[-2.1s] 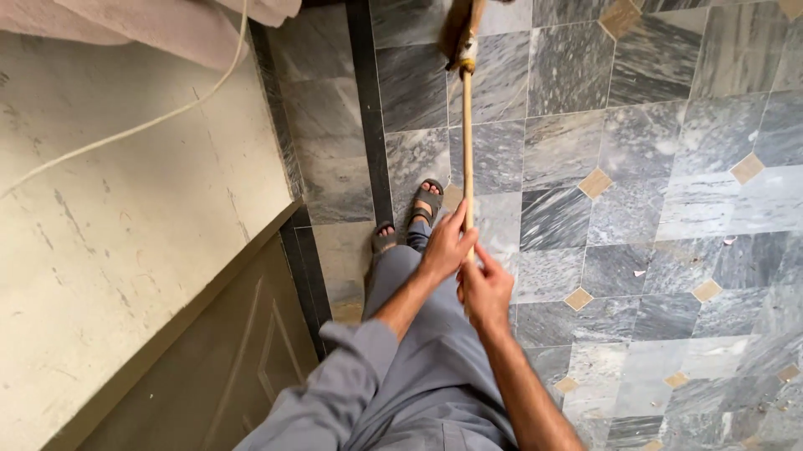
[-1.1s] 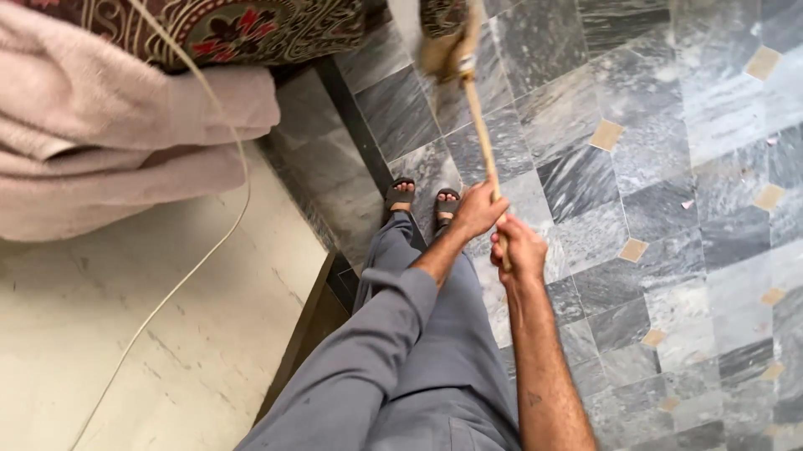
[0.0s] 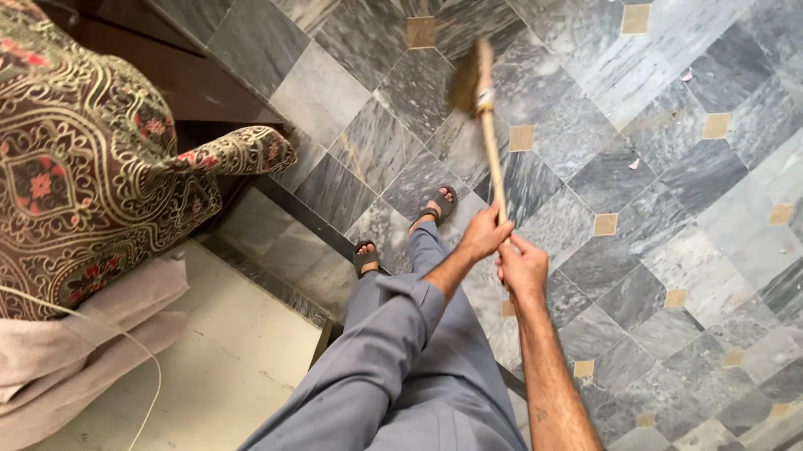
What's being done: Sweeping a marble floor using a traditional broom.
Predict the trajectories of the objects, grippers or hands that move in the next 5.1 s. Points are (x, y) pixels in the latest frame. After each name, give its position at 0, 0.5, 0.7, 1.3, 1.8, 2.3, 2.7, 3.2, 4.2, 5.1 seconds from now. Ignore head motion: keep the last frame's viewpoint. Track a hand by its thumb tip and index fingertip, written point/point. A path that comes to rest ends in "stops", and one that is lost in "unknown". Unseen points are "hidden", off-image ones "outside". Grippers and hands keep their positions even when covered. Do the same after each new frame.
wooden-handled broom: (492, 150) (443, 155) (488, 186) (682, 116) (676, 167) (672, 222) (704, 321) outside outside outside
left hand: (510, 220)/(502, 214) (514, 245)/(495, 231) (527, 251)/(517, 255) (640, 217)/(629, 184) (610, 271)/(602, 228) (569, 323)/(562, 303) (582, 375)/(551, 371) outside outside outside
right hand: (500, 249)/(502, 235) (517, 273)/(509, 256) (531, 272)/(526, 265) (614, 236)/(615, 225) (570, 297)/(565, 300) (517, 321)/(519, 323) (552, 355)/(549, 352) outside/(585, 432) outside outside

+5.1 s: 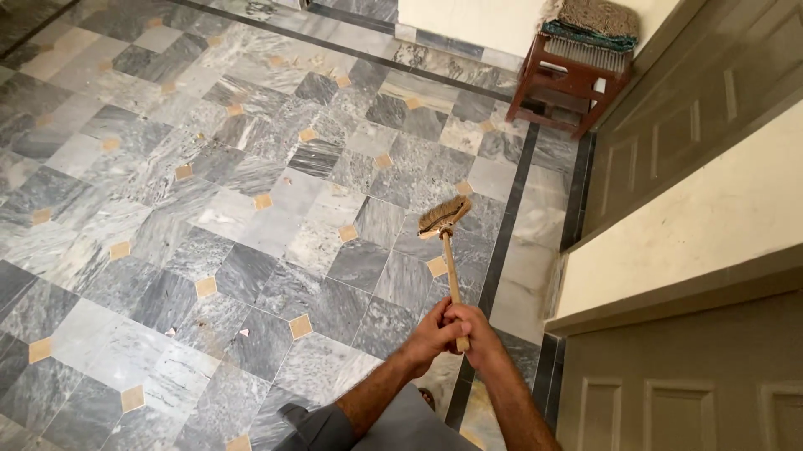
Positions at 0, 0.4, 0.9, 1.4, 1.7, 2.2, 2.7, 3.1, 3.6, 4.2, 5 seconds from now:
wooden-handled broom: (449, 261) (457, 265) (432, 274) (416, 270) (424, 277) (497, 262) (523, 260) (511, 248) (413, 242) (430, 199) (370, 200)
left hand: (467, 326)/(459, 302) (478, 318)/(469, 299) (453, 328)/(447, 313) (421, 346)/(426, 323) (435, 356)/(430, 321) (504, 321)/(497, 298) (521, 301)/(507, 301) (489, 284)/(486, 287) (383, 274)/(380, 280) (407, 243)/(404, 242) (403, 239)/(392, 240)
right hand: (452, 313)/(450, 322) (461, 307)/(456, 316) (437, 318)/(434, 327) (414, 329)/(411, 334) (425, 330)/(426, 337) (499, 301)/(486, 310) (509, 296)/(503, 302) (488, 283)/(482, 286) (378, 286)/(380, 284) (406, 251)/(413, 249) (381, 248)/(381, 250)

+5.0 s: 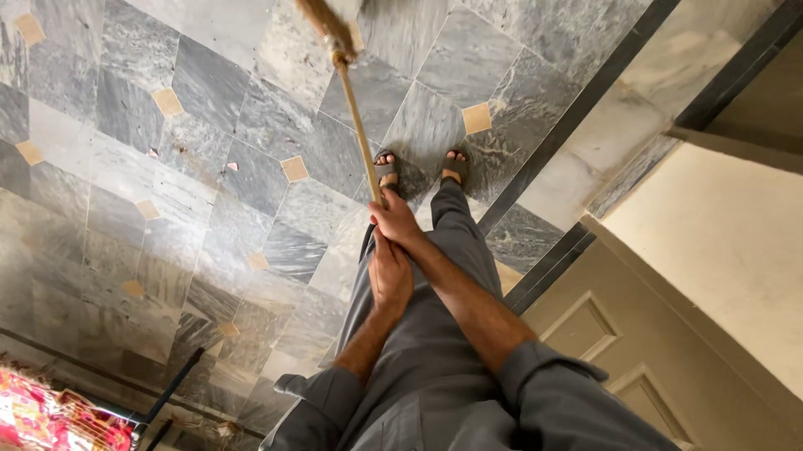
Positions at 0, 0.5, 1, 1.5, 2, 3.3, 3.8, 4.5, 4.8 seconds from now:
wooden-handled broom: (354, 110) (528, 72) (397, 80) (480, 34) outside outside outside outside outside
left hand: (393, 241)/(380, 224) (476, 251)/(470, 214) (424, 229)/(415, 209) (411, 204)/(406, 186) (373, 169)/(365, 141) outside outside outside outside
right hand: (369, 202)/(370, 201) (493, 162)/(486, 166) (422, 167)/(425, 179) (507, 156)/(504, 165) (525, 69)/(515, 86) outside outside outside outside

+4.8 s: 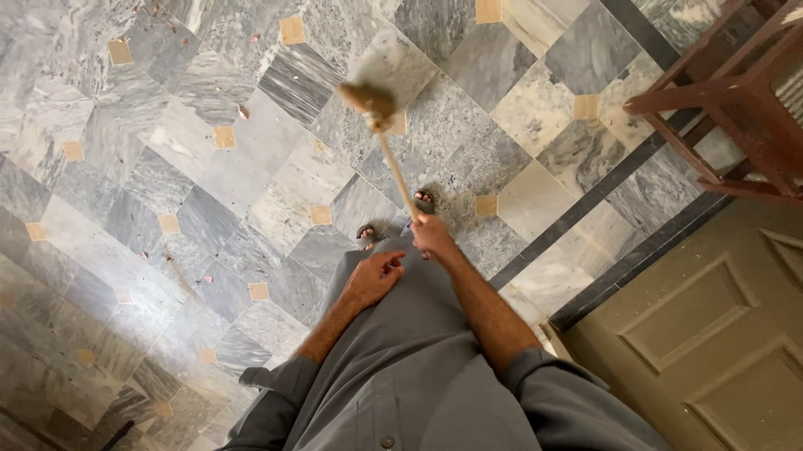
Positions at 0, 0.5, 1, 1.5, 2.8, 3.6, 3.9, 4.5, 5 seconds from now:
wooden-handled broom: (391, 163) (395, 128) (512, 89) (356, 72) outside outside outside outside outside
left hand: (400, 269)/(402, 251) (426, 251)/(426, 237) (420, 217)/(422, 201) (399, 156)/(404, 138) outside outside outside outside outside
right hand: (414, 220)/(411, 222) (435, 225)/(435, 221) (499, 152)/(495, 160) (397, 128)/(397, 138) (499, 14)/(505, 16) outside outside outside outside

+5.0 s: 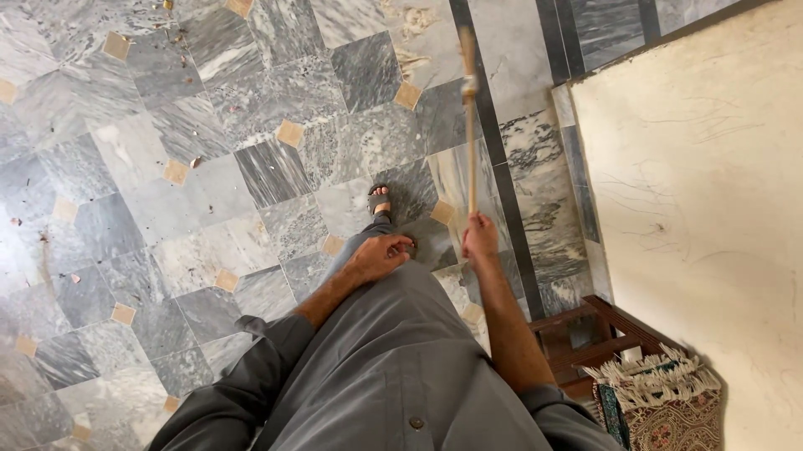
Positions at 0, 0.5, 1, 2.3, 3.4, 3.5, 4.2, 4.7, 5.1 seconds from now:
wooden-handled broom: (470, 135) (427, 132) (289, 146) (383, 27) outside outside outside outside outside
left hand: (405, 258)/(410, 243) (384, 223)/(387, 210) (372, 204)/(372, 201) (454, 106)/(449, 94) (438, 3)/outside outside outside outside outside
right hand: (472, 214)/(468, 220) (418, 208)/(420, 207) (370, 190)/(366, 201) (440, 78)/(440, 82) (471, 13)/(469, 21) (445, 8)/(445, 12) outside outside outside

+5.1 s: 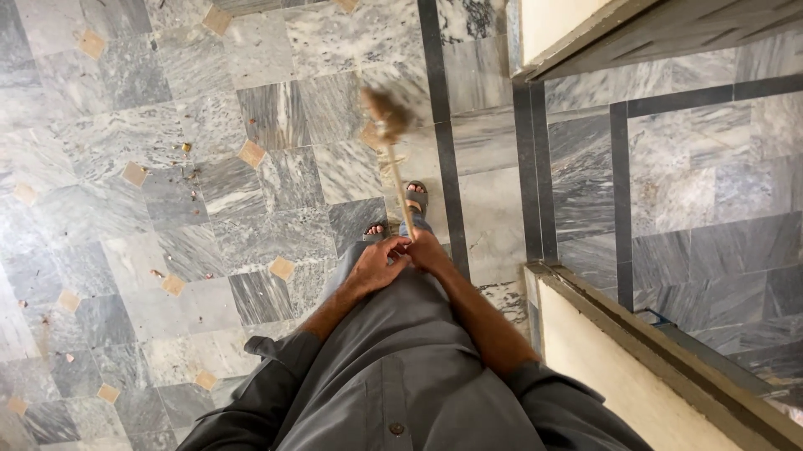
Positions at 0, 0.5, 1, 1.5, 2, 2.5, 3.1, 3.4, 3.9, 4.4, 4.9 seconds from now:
wooden-handled broom: (394, 167) (338, 151) (520, 81) (378, 105) (310, 92) (417, 26) (185, 66) (158, 20) outside outside outside
left hand: (408, 259)/(409, 240) (416, 232)/(418, 214) (432, 212)/(431, 191) (418, 208)/(413, 188) (411, 186)/(411, 175) (354, 145)/(355, 127) (238, 100)/(242, 105) (254, 83)/(258, 79) (291, 48)/(292, 43) (241, 15)/(250, 30) outside
right hand: (410, 241)/(413, 237) (420, 228)/(413, 218) (504, 163)/(502, 161) (405, 170)/(404, 169) (398, 167)/(390, 165) (405, 109)/(407, 112) (251, 122)/(248, 130) (259, 76)/(258, 81) (335, 39)/(341, 40) (247, 39)/(250, 47) outside

